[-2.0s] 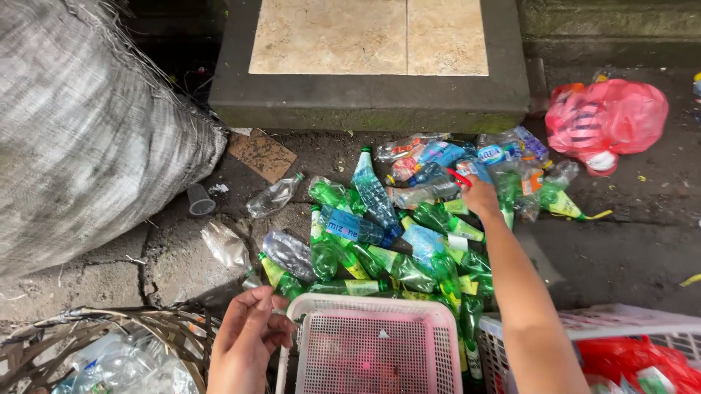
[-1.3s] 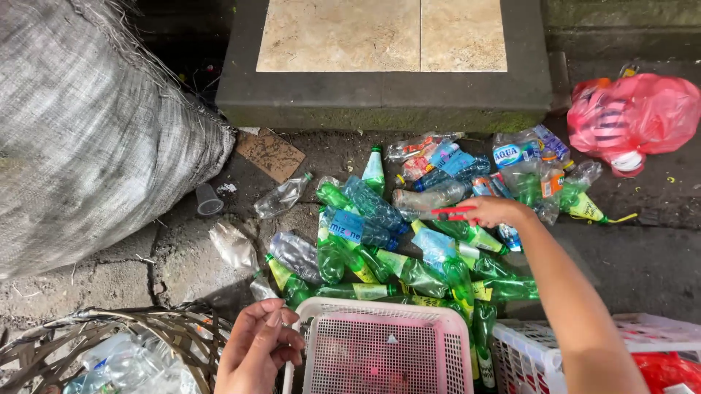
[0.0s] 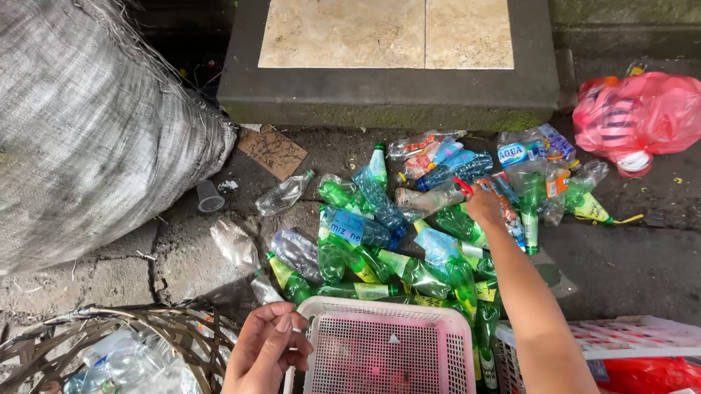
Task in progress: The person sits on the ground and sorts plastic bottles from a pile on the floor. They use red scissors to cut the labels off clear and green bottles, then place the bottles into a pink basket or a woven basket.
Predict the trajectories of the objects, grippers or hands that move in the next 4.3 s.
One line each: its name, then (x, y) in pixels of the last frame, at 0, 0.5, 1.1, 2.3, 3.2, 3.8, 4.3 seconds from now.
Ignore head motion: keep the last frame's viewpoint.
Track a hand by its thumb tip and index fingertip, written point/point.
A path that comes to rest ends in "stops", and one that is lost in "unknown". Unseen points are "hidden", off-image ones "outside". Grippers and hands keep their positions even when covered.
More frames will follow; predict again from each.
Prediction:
red utility knife: (464, 187) (448, 177) (461, 180) outside outside outside outside
blue plastic bottle: (456, 172) (456, 172) (456, 172) (382, 231) (434, 304) (431, 338) (418, 359)
blue Mizone label: (460, 160) (460, 160) (460, 160) (389, 226) (454, 328) outside outside
left hand: (281, 325)/(292, 311) (287, 328)/(296, 312) (294, 319)/(303, 304) (349, 392)/(367, 356) outside outside outside
right hand: (471, 198)/(473, 193) (457, 184)/(455, 180) (467, 187)/(463, 188) outside outside outside outside

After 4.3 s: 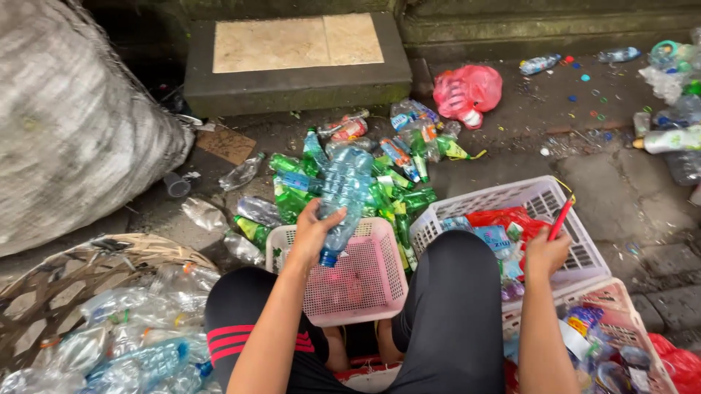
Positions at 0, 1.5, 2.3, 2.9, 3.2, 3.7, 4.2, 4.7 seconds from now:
red utility knife: (560, 220) (385, 197) (387, 205) (404, 195) (414, 188) (408, 189) (361, 216) (331, 189)
blue plastic bottle: (344, 200) (363, 184) (367, 194) (144, 230) (163, 311) stops
blue Mizone label: (295, 182) (295, 182) (295, 182) (295, 182) (295, 182) (295, 182) (295, 182) (306, 190)
left hand: (350, 211)/(338, 202) (357, 208)/(354, 214) (356, 212)/(351, 217) (149, 248)/(149, 238) (112, 339)/(139, 347) (253, 155)/(240, 162) (229, 176)/(233, 180) (226, 178)/(234, 176)
right hand: (547, 227)/(555, 233) (359, 211)/(372, 210) (361, 217)/(376, 213) (386, 192)/(384, 196) (391, 184)/(395, 191) (396, 184)/(393, 193) (353, 221)/(356, 224) (320, 198)/(329, 200)

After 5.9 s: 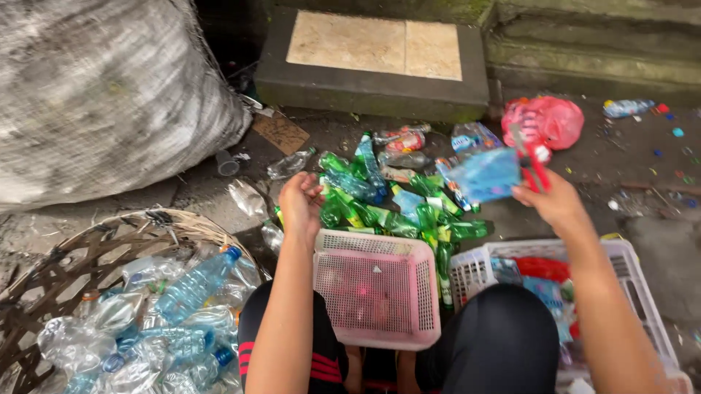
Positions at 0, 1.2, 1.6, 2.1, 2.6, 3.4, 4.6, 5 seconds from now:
red utility knife: (532, 169) (379, 194) (359, 190) (370, 189) (361, 189) (389, 159) (399, 191) (421, 190)
blue Mizone label: (486, 176) (551, 308) stops
blue plastic bottle: (354, 185) (354, 185) (349, 185) (354, 181) (351, 181) (368, 151) (377, 182) (396, 196)
left hand: (300, 175)/(307, 175) (295, 172)/(296, 177) (317, 187)/(325, 183) (311, 185)/(317, 181) (328, 193)/(332, 191) (334, 195)/(332, 188) (360, 204)/(354, 208) (372, 239)/(365, 239)
right hand: (518, 192)/(523, 186) (384, 207)/(388, 199) (369, 205)/(368, 193) (376, 201)/(379, 194) (363, 206)/(369, 190) (380, 170)/(381, 173) (378, 204)/(391, 207) (410, 208)/(421, 208)

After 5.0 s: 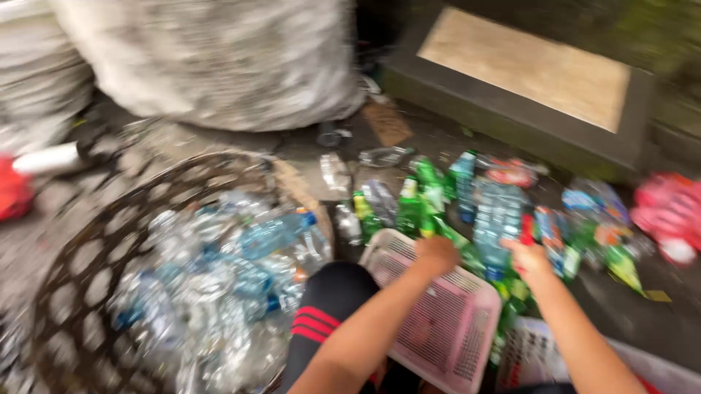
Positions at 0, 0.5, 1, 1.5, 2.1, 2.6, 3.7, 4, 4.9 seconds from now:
red utility knife: (526, 231) (405, 126) (529, 238) (462, 204) (462, 206) (506, 235) (494, 268) (488, 268) (462, 243)
blue plastic bottle: (496, 227) (252, 163) (206, 203) stops
blue plastic bottle: (466, 192) (466, 192) (466, 192) (466, 192) (481, 196) (478, 204) (497, 222) (490, 209) (234, 224)
left hand: (450, 258)/(443, 254) (467, 279)/(461, 273) (438, 225)/(411, 216) (448, 254)/(419, 235) (448, 246)/(420, 228) (447, 207)/(431, 203) (470, 244)/(462, 240) (486, 222)/(449, 200) (405, 163)/(391, 153)
right hand: (504, 245)/(518, 249) (381, 137)/(386, 139) (518, 250)/(522, 259) (465, 213)/(467, 205) (469, 220)/(469, 208) (494, 230)/(490, 222) (478, 246)/(477, 254) (470, 257)/(471, 261) (448, 247)/(448, 252)

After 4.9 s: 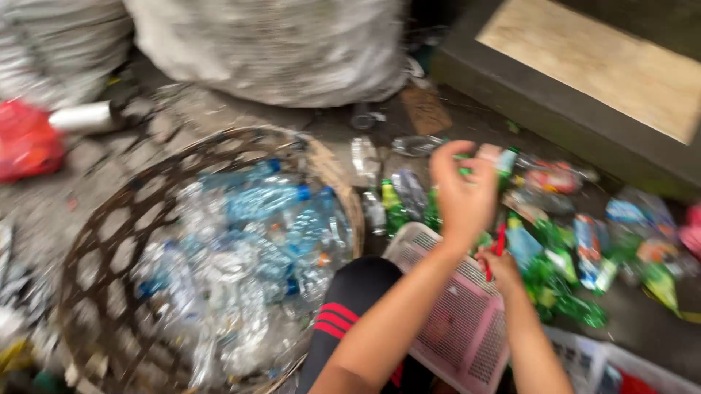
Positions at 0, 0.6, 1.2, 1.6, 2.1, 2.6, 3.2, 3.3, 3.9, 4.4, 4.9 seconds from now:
red utility knife: (496, 246) (477, 279) (477, 279) (476, 281) (488, 281) (494, 280) (554, 227) (557, 217) (564, 222) (556, 201) (551, 209)
clear bottle with red and yellow label: (551, 178) (551, 178) (551, 178) (551, 178) (551, 178) (551, 178) (551, 178) (551, 178) (551, 178) (551, 178) (563, 202)
clear unlabelled bottle: (556, 210) (556, 210) (556, 210) (556, 210) (556, 210) (556, 210) (556, 210) (556, 210) (540, 194) (534, 192) (534, 192)
left hand: (485, 159)/(472, 147) (470, 158)/(453, 162) (470, 165)/(453, 164) (469, 167)/(452, 165) (473, 165)/(455, 162) (471, 166)/(454, 161) (482, 181)/(475, 179) (487, 184)/(477, 183) (486, 197)/(481, 193) (469, 224)/(468, 216) (467, 224)/(467, 216)
right hand: (480, 248)/(480, 253) (470, 288)/(474, 293) (467, 290)/(474, 294) (465, 292)/(474, 295) (480, 288)/(485, 290) (485, 283)/(491, 285) (545, 234)/(547, 233) (551, 226)/(552, 224) (564, 227)/(560, 228) (552, 205)/(556, 211) (548, 218)/(553, 212)

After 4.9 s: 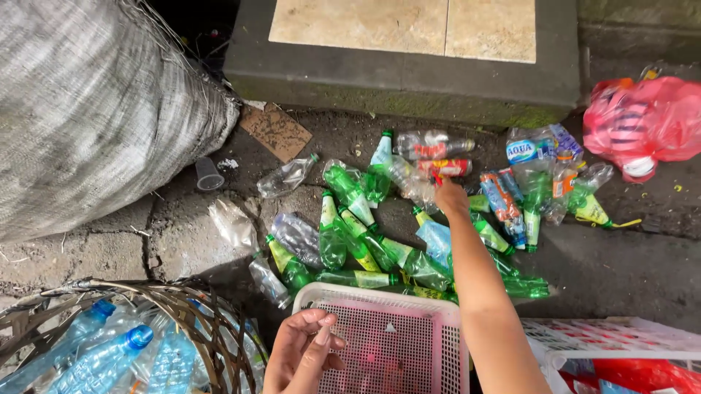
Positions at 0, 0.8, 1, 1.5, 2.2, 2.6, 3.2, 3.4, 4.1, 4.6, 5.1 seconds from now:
red utility knife: (438, 178) (450, 181) (449, 176) (438, 194) (466, 231) (415, 348) (545, 351) (489, 350) outside outside outside
clear bottle with red and yellow label: (444, 167) (424, 187) (424, 187) (430, 184) (445, 248) (377, 380) (408, 392) outside outside outside outside
left hand: (322, 336)/(322, 316) (316, 338)/(320, 316) (320, 337)/(321, 319) (312, 342)/(315, 321) (386, 319)/(377, 305) (371, 373)/(340, 324) (369, 329)/(352, 308) (412, 363)/(387, 326) (351, 342)/(349, 320) (352, 348)/(354, 337) (339, 337)/(336, 322)
right hand: (440, 190)/(443, 179) (457, 187)/(460, 193) (458, 191)/(464, 182) (437, 210)/(447, 188) (455, 235)/(462, 244) (396, 373)/(400, 341) (495, 359)/(506, 345) (441, 357)/(459, 343) outside/(442, 384) outside outside

